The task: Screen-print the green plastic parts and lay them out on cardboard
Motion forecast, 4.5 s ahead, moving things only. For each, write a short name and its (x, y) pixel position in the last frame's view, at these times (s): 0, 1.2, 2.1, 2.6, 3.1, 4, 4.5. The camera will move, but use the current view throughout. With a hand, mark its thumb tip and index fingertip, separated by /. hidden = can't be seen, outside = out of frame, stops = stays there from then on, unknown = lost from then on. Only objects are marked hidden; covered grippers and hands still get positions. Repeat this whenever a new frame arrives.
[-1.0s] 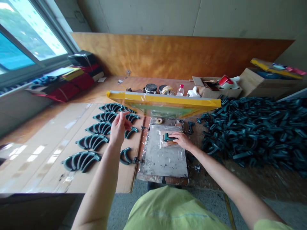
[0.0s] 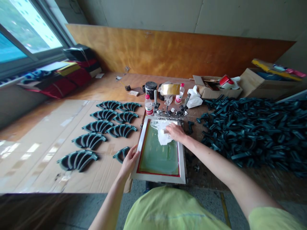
screen-printing frame with yellow tape: (160, 152) (163, 119) (158, 106) (158, 106) (160, 139) (160, 152) (159, 150)
small wooden squeegee: (167, 131) (169, 111) (169, 111) (169, 111) (169, 111) (169, 133) (168, 115)
curved green plastic part: hidden (169, 138) (112, 167) (113, 161) stops
curved green plastic part: hidden hidden (192, 158) (168, 139) hidden hidden hidden
left hand: (139, 151)/(137, 146) (125, 112)/(134, 115) (114, 165)/(119, 171) (123, 139)/(123, 147) (122, 129)/(132, 131) (139, 152)/(138, 148) (130, 141)/(135, 139)
right hand: (170, 132)/(167, 133) (180, 128)/(180, 125) (197, 157)/(192, 157) (171, 140)/(167, 139) (184, 126)/(180, 122) (171, 135)/(168, 137) (172, 116)/(170, 107)

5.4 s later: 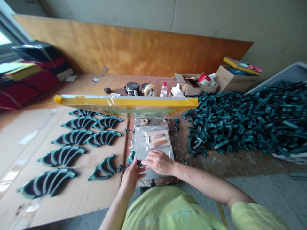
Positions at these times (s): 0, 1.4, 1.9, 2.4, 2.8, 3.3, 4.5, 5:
screen-printing frame with yellow tape: (132, 107) (147, 128) (149, 154) (148, 155) (147, 155) (144, 117) (149, 107) (149, 107)
small wooden squeegee: hidden (149, 111) (147, 124) (148, 136) (147, 129) (139, 112) stops
curved green plastic part: (134, 159) hidden (85, 188) (85, 188) (85, 188) (85, 188) (85, 188) (88, 185)
curved green plastic part: hidden (155, 138) hidden hidden hidden (155, 139) (84, 194) (83, 197)
left hand: (136, 160)/(141, 162) (89, 123)/(108, 130) (124, 159)/(121, 152) (123, 158)/(122, 153) (123, 158)/(120, 152) (94, 117)/(110, 122) (87, 189)/(99, 192) (113, 166)/(104, 173)
right hand: (147, 164)/(146, 162) (166, 136)/(162, 132) (153, 127)/(152, 125) (158, 136)/(156, 138) (155, 131)/(150, 127) (167, 129)/(167, 127) (186, 143)/(187, 144) (192, 136)/(194, 138)

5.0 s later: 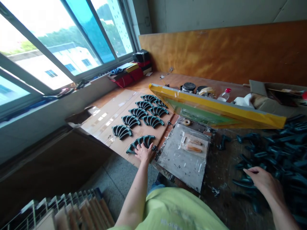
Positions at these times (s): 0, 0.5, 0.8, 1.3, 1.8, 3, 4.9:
screen-printing frame with yellow tape: (204, 110) (204, 110) (204, 110) (204, 110) (180, 145) (178, 151) (189, 106)
small wooden squeegee: (195, 110) (195, 110) (195, 110) (195, 110) (195, 110) (188, 139) hidden
curved green plastic part: (150, 140) (155, 135) (153, 133) stops
curved green plastic part: (146, 141) (151, 133) (149, 129) hidden hidden (149, 131) (149, 131)
curved green plastic part: (141, 142) (147, 132) (146, 129) hidden hidden (145, 130) (145, 130)
curved green plastic part: (136, 145) (143, 131) (142, 128) stops
curved green plastic part: (131, 150) (138, 133) (137, 129) stops
curved green plastic part: hidden hidden (196, 145) (189, 141) hidden hidden (142, 146)
left hand: (151, 143)/(144, 144) (152, 141)/(148, 137) (150, 137)/(147, 131) (154, 115)/(156, 113) (156, 124)/(162, 127) (161, 141)/(162, 137) (156, 110)/(160, 113)

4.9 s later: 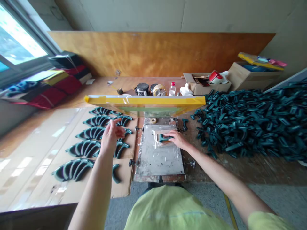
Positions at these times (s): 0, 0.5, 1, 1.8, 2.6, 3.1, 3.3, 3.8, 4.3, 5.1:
screen-printing frame with yellow tape: (148, 106) (154, 150) (156, 151) (154, 151) (146, 106) (146, 106) (146, 106) (146, 106) (151, 144) (155, 152)
small wooden squeegee: hidden (162, 115) (162, 129) (160, 121) hidden hidden hidden hidden (160, 113) (163, 135)
curved green plastic part: (165, 138) hidden hidden hidden (161, 136) (104, 183) (104, 182) (104, 176) stops
curved green plastic part: hidden hidden hidden hidden hidden hidden (194, 132) (162, 138) hidden hidden
left hand: (113, 122)/(121, 123) (124, 143)/(130, 140) (135, 152)/(134, 147) (133, 151)/(132, 145) (134, 131)/(140, 132) (109, 176)/(114, 184) unknown
right hand: (170, 138)/(166, 136) (179, 128)/(176, 125) (163, 131)/(162, 132) (161, 125)/(155, 117) (166, 141)/(166, 139) (195, 136)/(193, 133) (195, 132)/(194, 132) (158, 135)/(157, 131) (176, 129)/(173, 127) (166, 137)/(165, 138)

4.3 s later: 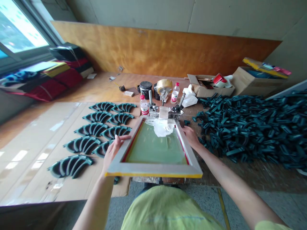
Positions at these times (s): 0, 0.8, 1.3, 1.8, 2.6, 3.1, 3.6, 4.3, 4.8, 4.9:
screen-printing frame with yellow tape: (156, 144) (157, 152) (157, 152) (160, 114) (158, 106) (158, 106) (156, 139) (158, 152) stops
small wooden squeegee: (164, 113) (167, 135) (163, 125) (163, 109) (163, 109) (163, 109) (163, 109) (165, 138) (165, 138) (163, 127)
curved green plastic part: hidden hidden hidden (165, 137) (97, 185) (101, 179) stops
curved green plastic part: hidden hidden hidden hidden (193, 143) (166, 137) hidden hidden hidden hidden
left hand: (121, 136)/(130, 137) (136, 152)/(135, 148) (135, 151)/(134, 146) (116, 110)/(129, 114) (102, 179)/(106, 189) (112, 132)/(117, 132) (119, 137)/(129, 135) (135, 153)/(134, 147) stops
right hand: (179, 131)/(176, 128) (169, 138)/(167, 139) (165, 130)/(160, 123) (172, 135)/(173, 130) (196, 142)/(192, 142) (170, 139)/(166, 136) (178, 131)/(176, 129) (170, 138)/(167, 140) (166, 138)/(163, 137) (164, 131)/(160, 126)

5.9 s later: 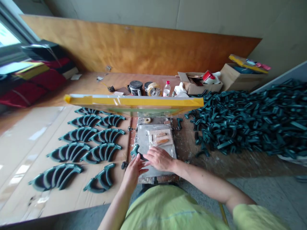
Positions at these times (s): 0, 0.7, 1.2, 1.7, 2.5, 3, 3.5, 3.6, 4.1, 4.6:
screen-printing frame with yellow tape: (139, 106) (139, 106) (139, 106) (145, 145) (149, 153) (148, 154) (148, 121) (146, 107) (155, 106) (155, 106)
small wooden squeegee: (151, 106) (151, 106) (151, 106) (151, 106) (156, 135) (153, 125) (152, 109) hidden hidden hidden
curved green plastic part: (138, 153) (83, 192) (81, 195) stops
curved green plastic part: hidden (181, 138) (154, 138) hidden hidden hidden (155, 138) (155, 138) (127, 163) (71, 211)
left hand: (139, 155)/(143, 160) (90, 191)/(91, 199) (101, 146)/(101, 152) (101, 134)/(117, 133) (128, 156)/(126, 150) (126, 155)/(125, 149) (99, 117)/(114, 120) (99, 109)/(114, 112) (136, 158)/(141, 161) (77, 202)/(89, 208)
right hand: (149, 157)/(148, 155) (179, 135)/(179, 137) (153, 137)/(150, 132) unknown

